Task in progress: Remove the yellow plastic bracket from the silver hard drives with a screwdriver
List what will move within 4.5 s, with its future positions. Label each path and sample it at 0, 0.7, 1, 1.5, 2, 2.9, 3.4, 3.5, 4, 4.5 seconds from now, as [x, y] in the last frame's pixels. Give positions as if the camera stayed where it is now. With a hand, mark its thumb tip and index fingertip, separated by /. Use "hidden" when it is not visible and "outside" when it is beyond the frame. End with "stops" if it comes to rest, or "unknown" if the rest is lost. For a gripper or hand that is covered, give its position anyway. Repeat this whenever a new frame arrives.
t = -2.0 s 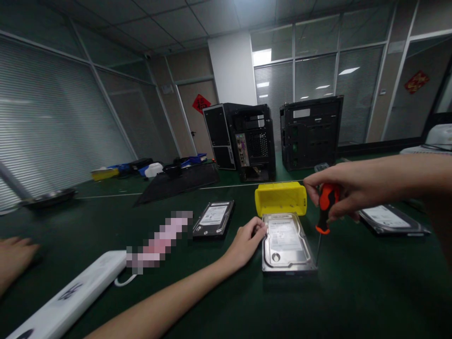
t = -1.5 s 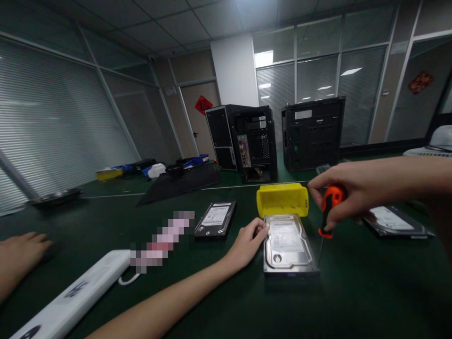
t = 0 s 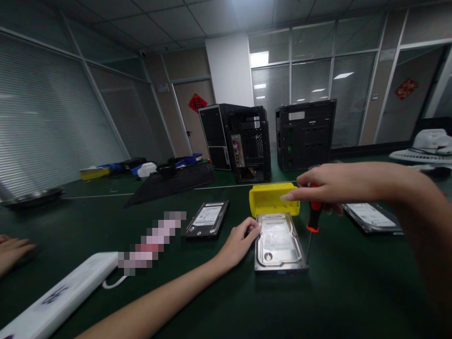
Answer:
right hand: [294, 202]/[304, 206] [300, 206]/[304, 208] [306, 207]/[306, 207] [301, 197]/[303, 203] [302, 205]/[309, 206] [309, 209]/[306, 213] stops

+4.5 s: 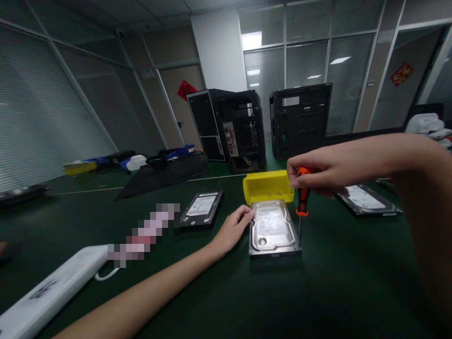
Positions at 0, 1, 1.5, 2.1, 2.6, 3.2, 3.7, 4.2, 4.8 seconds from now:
left hand: [253, 211]/[256, 218] [253, 212]/[256, 218] [253, 212]/[256, 218] [251, 213]/[253, 219] [251, 213]/[254, 220] [250, 212]/[252, 218] [195, 184]/[178, 184] [258, 217]/[263, 199] [274, 273]/[282, 225]
right hand: [299, 192]/[300, 192] [294, 182]/[293, 186] [287, 184]/[290, 191] [292, 189]/[288, 186] [288, 188]/[292, 190] [288, 193]/[295, 197] [295, 193]/[297, 194] [299, 194]/[291, 187] [288, 173]/[293, 187]

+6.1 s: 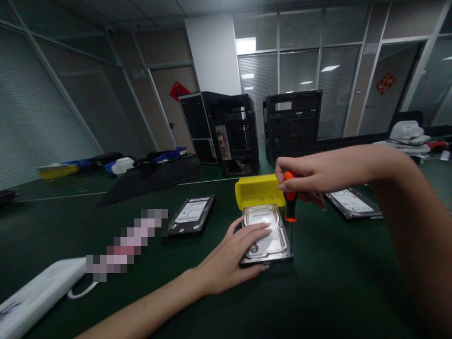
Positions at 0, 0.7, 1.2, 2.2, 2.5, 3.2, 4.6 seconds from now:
orange and black screwdriver: [290, 212] [292, 216] [293, 215] [291, 213] [287, 213] [288, 214] [305, 224]
right hand: [285, 193]/[287, 192] [280, 206]/[280, 209] [282, 201]/[281, 206] [274, 195]/[282, 202] [279, 195]/[280, 200] [277, 197]/[279, 199] [287, 210]/[302, 208]

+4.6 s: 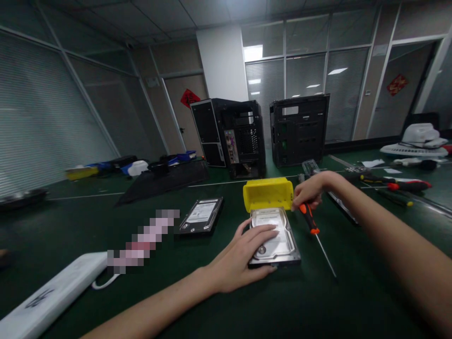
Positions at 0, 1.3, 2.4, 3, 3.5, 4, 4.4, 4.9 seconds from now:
orange and black screwdriver: [313, 227] [315, 252] stops
silver hard drive with ridged lid: [273, 236] [270, 242] [168, 281] [171, 274] [179, 258] [177, 254] stops
silver hard drive with white label: [347, 211] [347, 211] [347, 211] [347, 211] [347, 211] [347, 211] [352, 202] [320, 240]
left hand: [273, 274]/[282, 234] [268, 279]/[272, 224] outside/[160, 249] [149, 338]/[165, 243] [164, 306]/[176, 230] outside/[289, 322] outside/[324, 286] [293, 294]/[279, 240]
right hand: [295, 212]/[309, 210] [285, 283]/[275, 226] outside/[182, 264] [161, 336]/[191, 263] [175, 303]/[204, 248] [303, 226]/[299, 213] [350, 215]/[354, 198] [317, 279]/[315, 234]

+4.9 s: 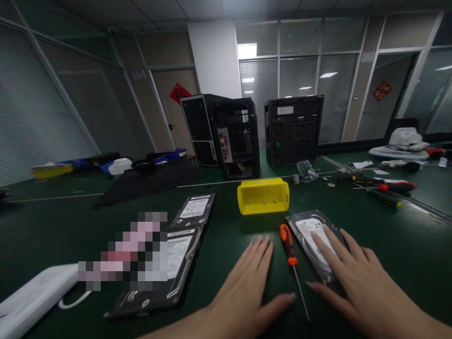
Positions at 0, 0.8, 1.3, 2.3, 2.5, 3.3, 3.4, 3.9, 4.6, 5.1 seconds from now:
orange and black screwdriver: [291, 255] [257, 262] [255, 256] [242, 238] stops
silver hard drive with white label: [319, 245] [286, 257] [287, 259] [277, 264] stops
left hand: [293, 306]/[277, 246] [260, 271]/[267, 240] [260, 262]/[268, 241] [249, 241]/[250, 218] stops
right hand: [316, 286]/[312, 237] [284, 309]/[265, 268] [299, 251]/[292, 228] [285, 205]/[280, 200] [283, 205]/[277, 197] [280, 208]/[277, 198] [279, 208]/[276, 199] [279, 205]/[277, 198] [281, 207]/[279, 204] [281, 209]/[280, 208]

